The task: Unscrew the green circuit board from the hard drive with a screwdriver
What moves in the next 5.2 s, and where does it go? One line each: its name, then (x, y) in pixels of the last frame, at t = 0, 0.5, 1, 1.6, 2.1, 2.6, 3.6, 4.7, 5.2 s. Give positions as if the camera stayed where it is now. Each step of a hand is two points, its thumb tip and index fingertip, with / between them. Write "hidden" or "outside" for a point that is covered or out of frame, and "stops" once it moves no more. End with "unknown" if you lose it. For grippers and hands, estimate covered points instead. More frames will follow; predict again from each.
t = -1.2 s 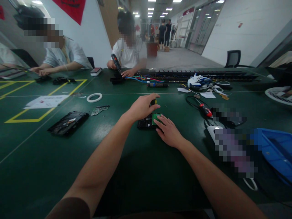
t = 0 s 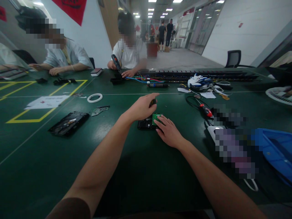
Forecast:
left hand: (156, 104)/(160, 94) (159, 106)/(158, 100) (156, 105)/(158, 97) (155, 106)/(160, 96) (156, 104)/(157, 95) (158, 104)/(155, 99) (155, 104)/(157, 97) (160, 107)/(163, 100) (158, 106)/(163, 98)

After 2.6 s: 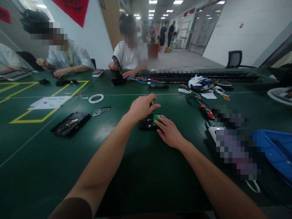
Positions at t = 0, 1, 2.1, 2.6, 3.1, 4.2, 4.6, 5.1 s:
left hand: (159, 105)/(156, 100) (156, 105)/(158, 98) (161, 107)/(164, 101) (160, 107)/(164, 99) (161, 101)/(162, 98) (161, 99)/(162, 101) stops

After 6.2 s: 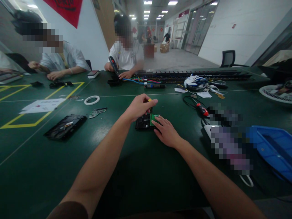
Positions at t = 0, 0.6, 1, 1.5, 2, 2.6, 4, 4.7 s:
left hand: (158, 100)/(152, 103) (150, 96)/(155, 101) (153, 97)/(157, 101) (156, 100)/(155, 104) (156, 100)/(154, 103) (152, 98)/(156, 102) stops

